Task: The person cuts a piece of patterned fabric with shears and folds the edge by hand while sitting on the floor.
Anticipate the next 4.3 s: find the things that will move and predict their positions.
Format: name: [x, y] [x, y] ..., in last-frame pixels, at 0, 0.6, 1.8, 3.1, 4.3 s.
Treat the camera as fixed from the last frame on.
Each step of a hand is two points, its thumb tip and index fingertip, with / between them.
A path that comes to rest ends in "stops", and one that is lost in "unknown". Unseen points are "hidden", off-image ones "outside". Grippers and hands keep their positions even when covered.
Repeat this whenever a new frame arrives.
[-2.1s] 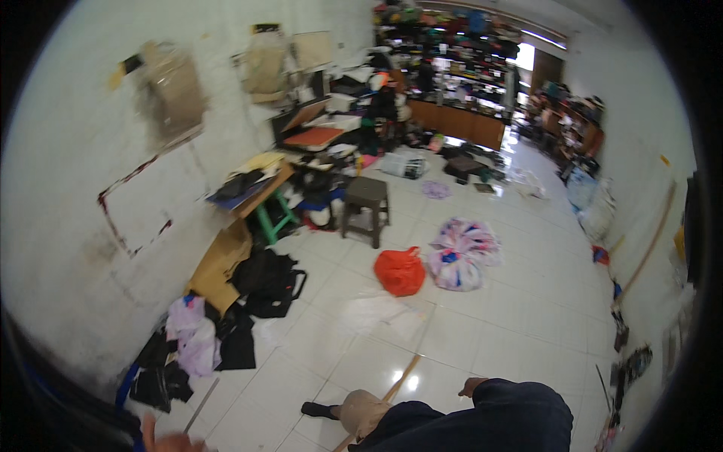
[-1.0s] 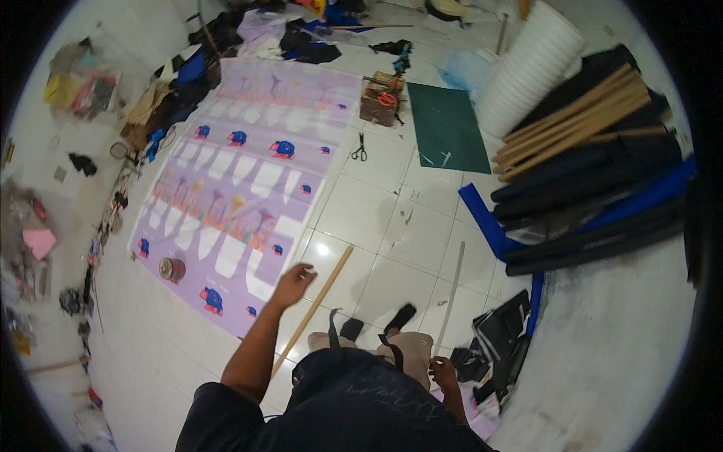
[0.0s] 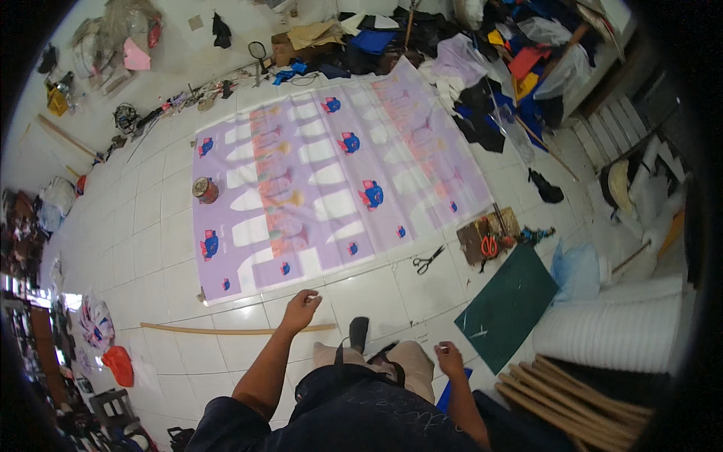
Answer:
lilac patterned fabric sheet: [333, 181] [333, 181] [332, 193] [337, 212] [323, 209]
left hand: [317, 302]/[312, 299] [375, 356]/[370, 351] [310, 298]/[303, 298] [286, 285]/[276, 279] [298, 275]/[285, 267]
right hand: [435, 348]/[439, 343] [431, 320]/[429, 318] [365, 173]/[369, 163] [398, 242]/[406, 231] [376, 235]/[377, 222]

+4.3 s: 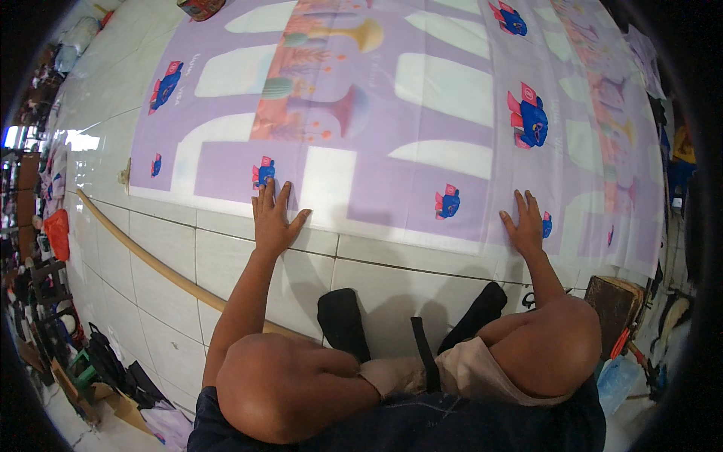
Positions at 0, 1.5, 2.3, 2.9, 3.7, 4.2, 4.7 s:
long wooden stick: [169, 275] [169, 275] [169, 275] [156, 266] outside [355, 124] [429, 115]
lilac patterned fabric sheet: [435, 96] [440, 99] [477, 109] [458, 63] [458, 52] stops
left hand: [307, 210]/[287, 181] [359, 241]/[358, 215] [349, 234]/[352, 215] [217, 273]/[196, 293] [425, 252]/[431, 210] [259, 196]/[233, 185] [277, 201]/[247, 183]
right hand: [504, 213]/[518, 189] [503, 203]/[514, 176] [516, 212]/[532, 191] [524, 210]/[540, 191] [452, 126]/[459, 83] [509, 274]/[516, 252] [519, 254]/[529, 237]

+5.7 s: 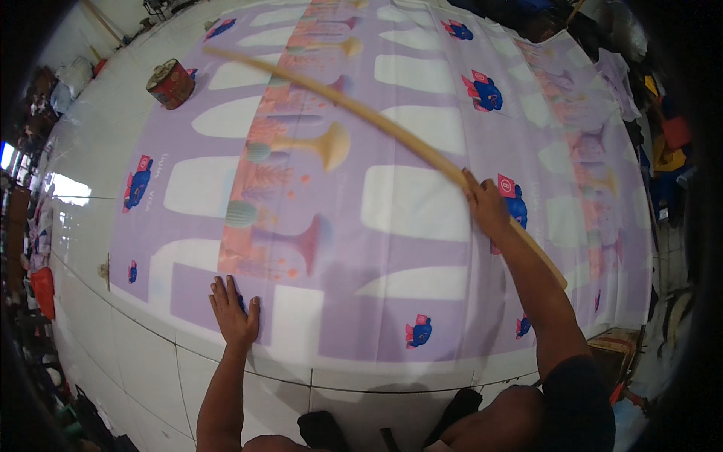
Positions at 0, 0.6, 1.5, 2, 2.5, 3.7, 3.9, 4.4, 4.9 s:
long wooden stick: [401, 136] [441, 126] [540, 191] [424, 255] [547, 214] [347, 412] stops
lilac patterned fabric sheet: [418, 147] [414, 139] [451, 154] [462, 172] [462, 173] [435, 187] [459, 198] [462, 183] [447, 187]
left hand: [253, 301]/[227, 277] [249, 305]/[227, 281] [229, 322]/[206, 308] [285, 357]/[263, 330] [283, 351]/[266, 324] [216, 369]/[187, 360] [243, 343]/[222, 318] [284, 338]/[267, 310] [306, 346]/[289, 316]
right hand: [468, 194]/[465, 171] [484, 212]/[487, 189] [529, 262]/[543, 247] [477, 327]/[479, 308] [544, 279]/[553, 263] [456, 300]/[466, 276] [469, 279]/[481, 251] [486, 281]/[501, 255] [441, 384]/[446, 350]

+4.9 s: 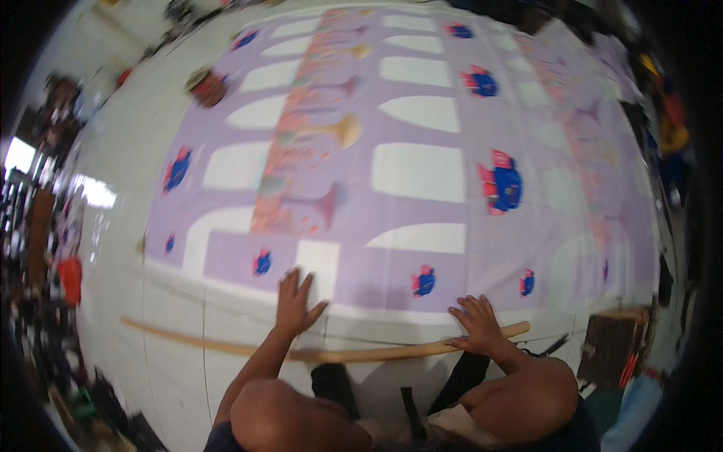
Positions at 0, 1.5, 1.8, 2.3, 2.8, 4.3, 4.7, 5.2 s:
long wooden stick: [328, 356] [274, 352] [238, 301] [377, 126] [348, 98] [493, 182] [536, 184] [310, 228]
left hand: [324, 305]/[310, 275] [227, 337]/[218, 346] [212, 277]/[201, 277] [254, 254]/[231, 244] [256, 263]/[234, 250] [249, 262]/[233, 251] [252, 254]/[234, 244] [217, 320]/[220, 312]
right hand: [450, 343]/[453, 309] [428, 331]/[423, 304] [429, 333]/[428, 307] [465, 214]/[471, 196] [391, 132]/[394, 114] [512, 269]/[526, 253] [534, 221]/[544, 215] [362, 279]/[365, 248]

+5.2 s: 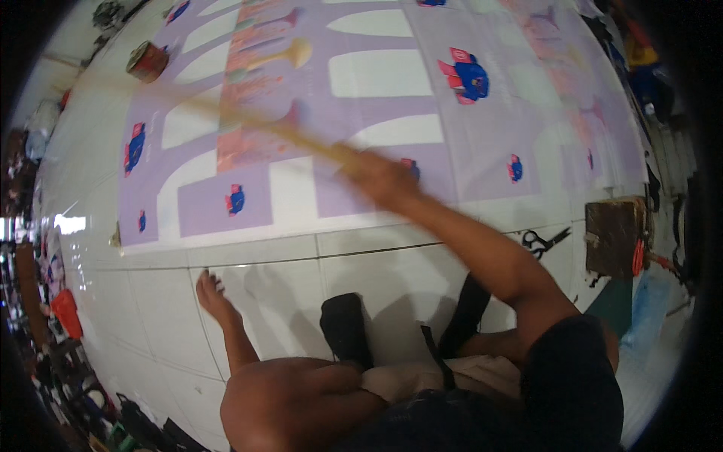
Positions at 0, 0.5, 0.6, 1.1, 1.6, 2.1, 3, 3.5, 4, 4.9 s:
long wooden stick: [277, 130] [284, 316] [279, 317] [258, 281] stops
lilac patterned fabric sheet: [390, 79] [390, 79] [390, 79] [392, 87] [392, 94] [385, 83] [385, 75] [404, 63] stops
left hand: [204, 276]/[207, 269] [238, 314]/[240, 317] [232, 315]/[230, 323] [261, 232]/[242, 214] [296, 236]/[281, 210] [312, 235]/[312, 211] [314, 236]/[318, 216] unknown
right hand: [343, 179]/[340, 148] [296, 310]/[292, 291] [313, 246]/[313, 230] [436, 156]/[451, 137] [487, 158]/[486, 134] [505, 181]/[510, 161] [506, 187]/[519, 170] [455, 130]/[465, 104] [607, 16]/[597, 3] [589, 233]/[586, 225]

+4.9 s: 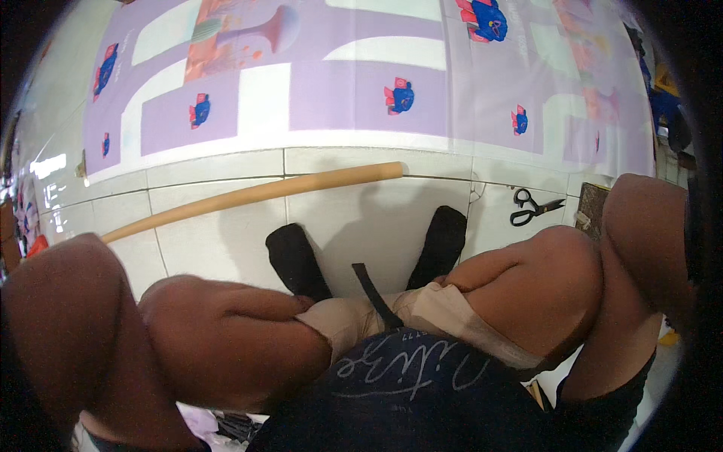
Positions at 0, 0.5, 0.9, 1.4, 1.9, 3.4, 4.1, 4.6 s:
black tailor's shears: [534, 209] [534, 209] [534, 209] [534, 209] [534, 209] [478, 210] [471, 189] [460, 187]
lilac patterned fabric sheet: [384, 56] [384, 56] [384, 56] [384, 56] [384, 56] [459, 11] [467, 16] [468, 16]
left hand: [178, 291]/[178, 272] [184, 298]/[185, 276] [193, 303]/[193, 281] unknown
right hand: [586, 215]/[583, 205] [570, 224]/[569, 214] [567, 221]/[567, 212] unknown

